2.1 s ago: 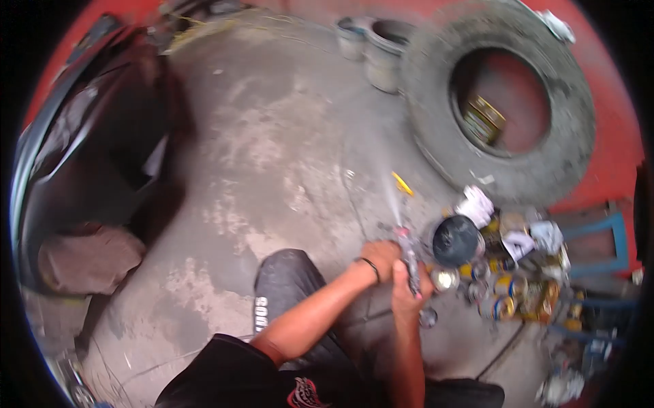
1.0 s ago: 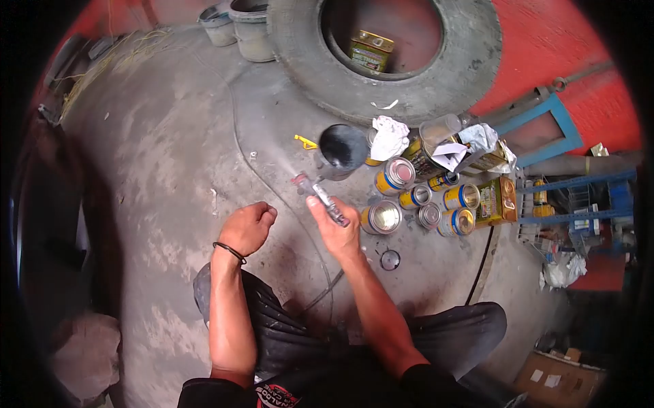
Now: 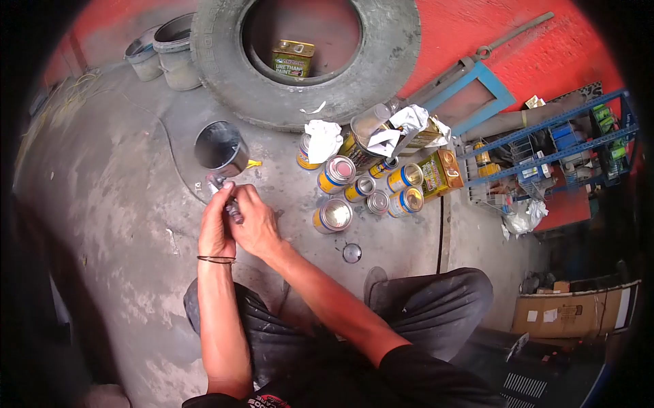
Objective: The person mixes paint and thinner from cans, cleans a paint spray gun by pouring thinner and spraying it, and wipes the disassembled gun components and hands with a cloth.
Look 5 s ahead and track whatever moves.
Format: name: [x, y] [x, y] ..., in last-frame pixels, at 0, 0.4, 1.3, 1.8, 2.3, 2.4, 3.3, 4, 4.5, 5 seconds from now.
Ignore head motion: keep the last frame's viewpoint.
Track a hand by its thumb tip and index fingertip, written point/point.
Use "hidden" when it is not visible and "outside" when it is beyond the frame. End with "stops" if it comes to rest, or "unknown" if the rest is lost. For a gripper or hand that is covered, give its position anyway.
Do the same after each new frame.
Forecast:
metal paint spray gun with cup: [222, 178] [203, 178] [225, 196] [209, 189] [189, 220] [186, 222] [208, 218] [320, 224] [397, 198] [403, 203]
crumpled white wiping cloth: [439, 133] [439, 133] [468, 122] [470, 202] [433, 211] [417, 202] [440, 142] [413, 202] [422, 203] [422, 203]
round dark spray cup lid: [352, 253] [352, 253] [352, 253] [352, 253] [352, 253] [352, 253] [352, 253] [352, 253] [352, 253] [328, 253]
left hand: [227, 185]/[234, 185] [212, 184]/[212, 179] [236, 195]/[230, 188] [221, 199]/[213, 195] [194, 231]/[196, 226] [193, 232]/[198, 226] [206, 221]/[216, 214] [335, 224]/[323, 224] [408, 205]/[398, 206] [378, 225]/[376, 223]
right hand: [229, 214]/[233, 193] [344, 182]/[343, 166] [479, 123]/[474, 120] [481, 182]/[476, 181] [441, 209]/[439, 200] [430, 199]/[425, 191] [449, 144]/[442, 135] [410, 220]/[420, 195] [395, 236]/[389, 201] [400, 226]/[399, 201]

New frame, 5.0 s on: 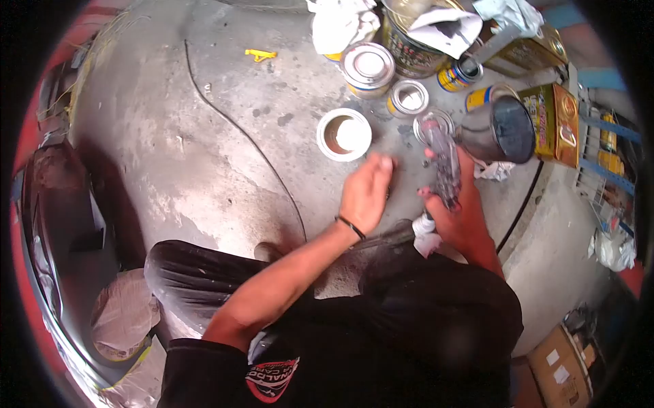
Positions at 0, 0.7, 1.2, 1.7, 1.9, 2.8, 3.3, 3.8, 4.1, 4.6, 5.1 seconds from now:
metal paint spray gun with cup: [455, 153] [224, 148] [55, 200] [39, 207] [52, 192] [70, 178] [79, 180] [90, 165] [90, 177] [91, 191] [111, 209]
round dark spray cup lid: [330, 186] [258, 180] [132, 217] [187, 199] [189, 250] hidden hidden [167, 184] [132, 175] [131, 175] [140, 170]
left hand: [397, 175]/[401, 168] [252, 171]/[242, 181] [99, 223]/[116, 190] [159, 185]/[176, 178] [164, 255]/[184, 247] [177, 244]/[193, 236] [194, 247]/[200, 234] [137, 173]/[153, 154] [108, 180]/[122, 160] [108, 185]/[119, 160] [115, 179]/[128, 153]
right hand: [431, 195]/[448, 145] [257, 210]/[253, 159] [40, 208]/[78, 206] [43, 239]/[73, 214] [54, 225]/[94, 212] [54, 195]/[93, 174] [63, 202]/[100, 179] [75, 187]/[122, 183] [77, 207]/[127, 199] [85, 221]/[131, 220] [111, 235]/[146, 236]

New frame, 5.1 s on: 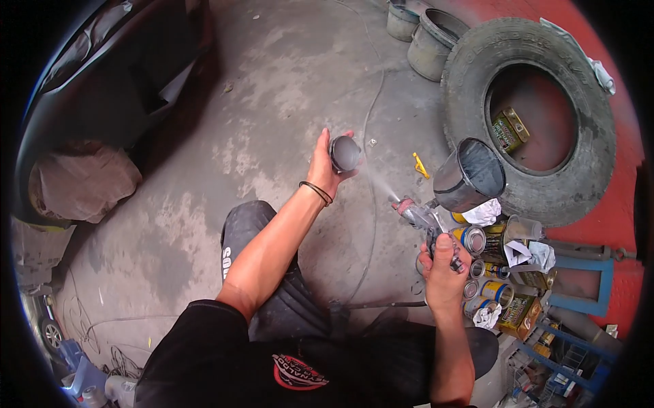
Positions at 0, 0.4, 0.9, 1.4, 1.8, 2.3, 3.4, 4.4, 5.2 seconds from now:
metal paint spray gun with cup: [434, 212] [436, 211] [432, 210] [393, 221] [373, 211] [398, 208] [424, 207] [434, 218] [403, 186]
round dark spray cup lid: [344, 154] [348, 156] [346, 157] [321, 129] [294, 124] [363, 158] [373, 159] [411, 243] [383, 218]
left hand: [325, 129]/[354, 134] [334, 138]/[355, 135] [335, 139]/[351, 136] [319, 119]/[300, 114] [300, 117]/[276, 113] [362, 144]/[364, 147] [377, 153]/[377, 142] [428, 222]/[432, 231] [394, 186]/[403, 190]
right hand: [440, 233]/[426, 250] [439, 229]/[427, 250] [425, 235]/[422, 240] [382, 242]/[396, 247] [369, 234]/[385, 232] [386, 223]/[407, 242] [407, 223]/[416, 236] [473, 313]/[478, 288] [462, 296]/[482, 286]

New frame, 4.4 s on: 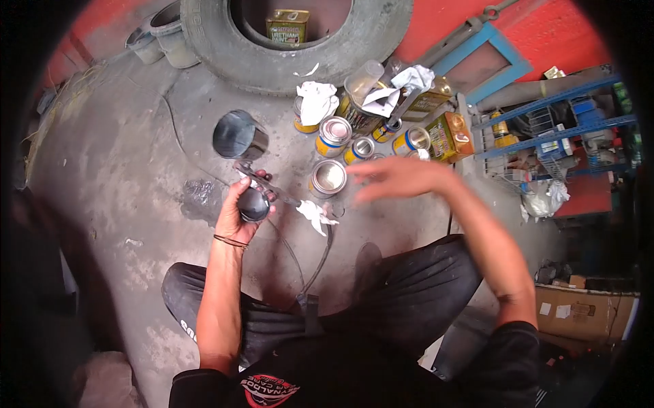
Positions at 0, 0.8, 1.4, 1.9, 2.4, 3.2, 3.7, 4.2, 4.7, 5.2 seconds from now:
metal paint spray gun with cup: [246, 168] [196, 180] [185, 188] [178, 196] [178, 202] [194, 197] [210, 175] [221, 160] [259, 145] [244, 152]
round dark spray cup lid: [252, 204] [207, 216] [201, 222] [194, 229] [195, 235] [213, 232] [228, 211] [237, 201] [263, 192] [256, 199]
silver paint can lid: hidden [375, 167] [373, 178] [392, 164] [325, 175] stops
gold rectangular thinner can: [449, 138] [449, 138] [449, 138] [449, 138] [449, 138] [449, 138] [449, 138] [455, 137] [486, 82] [317, 71]
small red-brown can lid: hidden hidden hidden [368, 174] [370, 170] [372, 165] [378, 154] stops
left hand: [242, 178]/[260, 176] [184, 191]/[203, 180] [177, 199]/[196, 190] [172, 208]/[190, 197] [173, 213]/[191, 202] [189, 209]/[208, 196] [207, 187]/[224, 179] [218, 173]/[232, 169] [262, 158]/[267, 156] [256, 160]/[254, 168]
right hand: [362, 195]/[350, 169] [377, 178]/[384, 153] [372, 189]/[381, 168] [388, 156]/[391, 159] [330, 186]/[325, 160] [371, 175]/[378, 153] [418, 153]/[441, 145] [453, 141]/[473, 144] [488, 112]/[521, 95] [347, 103]/[363, 22]

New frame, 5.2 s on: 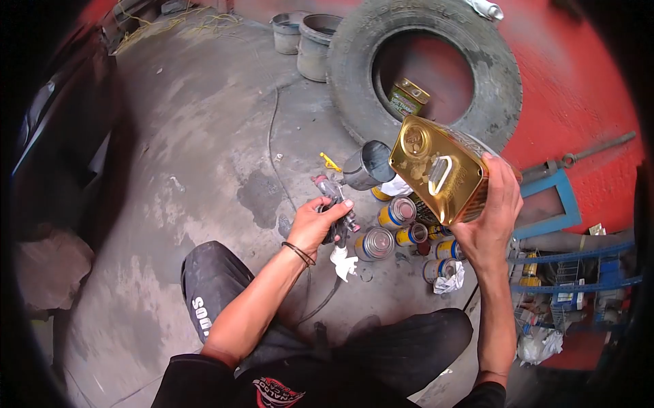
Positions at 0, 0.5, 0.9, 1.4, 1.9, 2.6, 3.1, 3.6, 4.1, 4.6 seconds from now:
metal paint spray gun with cup: [342, 189] [338, 190] [339, 190] [361, 199] [395, 226] [332, 193] [323, 190] [331, 185] [317, 206] [344, 206]
round dark spray cup lid: [329, 231] [332, 233] [334, 235] [337, 237] [367, 256] [321, 228] [311, 223] [316, 223] [309, 246] [330, 243]
gold rectangular thinner can: [441, 169] [444, 152] [443, 146] [456, 187] [511, 272] [487, 257] stops
left hand: [350, 201]/[341, 205] [350, 199]/[340, 204] [348, 197]/[340, 205] [359, 215]/[359, 217] [385, 237]/[386, 236] [321, 198]/[332, 201] [312, 192]/[326, 197] [318, 194]/[333, 197] [306, 216]/[322, 213] [340, 220]/[346, 218]
right hand: [446, 202]/[490, 155] [436, 187]/[423, 143] [433, 181]/[418, 139] [461, 219]/[510, 169] [511, 289]/[534, 282] [487, 258]/[499, 262] [461, 271]/[462, 270] [400, 193]/[409, 186] [438, 235]/[444, 238] [453, 289]/[460, 281]

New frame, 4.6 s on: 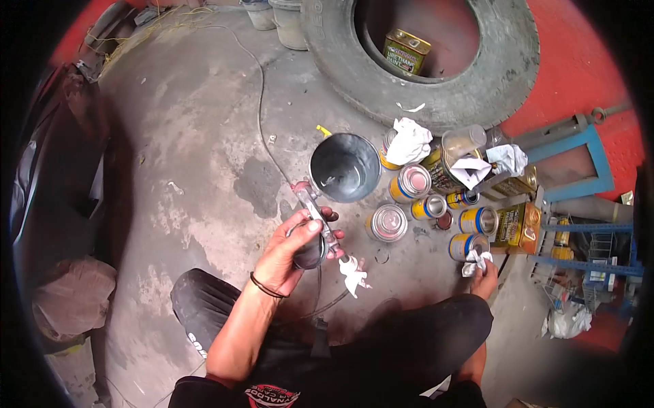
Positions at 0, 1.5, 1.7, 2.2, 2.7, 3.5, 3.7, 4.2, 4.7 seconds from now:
metal paint spray gun with cup: [322, 201] [266, 190] [269, 193] [266, 187] [269, 196] [273, 182] [274, 182] [266, 181] [250, 176]
crumpled white wiping cloth: [476, 262] [281, 142] [285, 150] [254, 149] [228, 165] [247, 146] [273, 143] [242, 145] [271, 142]
round dark spray cup lid: [309, 250] hidden hidden hidden hidden hidden hidden [266, 222] [254, 224]
left hand: [315, 222]/[329, 213] [280, 212]/[273, 209] [277, 215]/[274, 211] [277, 203]/[270, 203] [275, 221]/[274, 214] [286, 201]/[278, 200] [288, 201]/[280, 200] [273, 188]/[275, 193] [248, 179]/[268, 191]
right hand: [480, 268]/[487, 259] [297, 227]/[305, 188] [313, 197]/[295, 181] [283, 164]/[285, 149] [260, 172]/[245, 155] [274, 186]/[263, 156] [284, 206]/[288, 171] [264, 166]/[256, 139] [273, 137]/[276, 135]

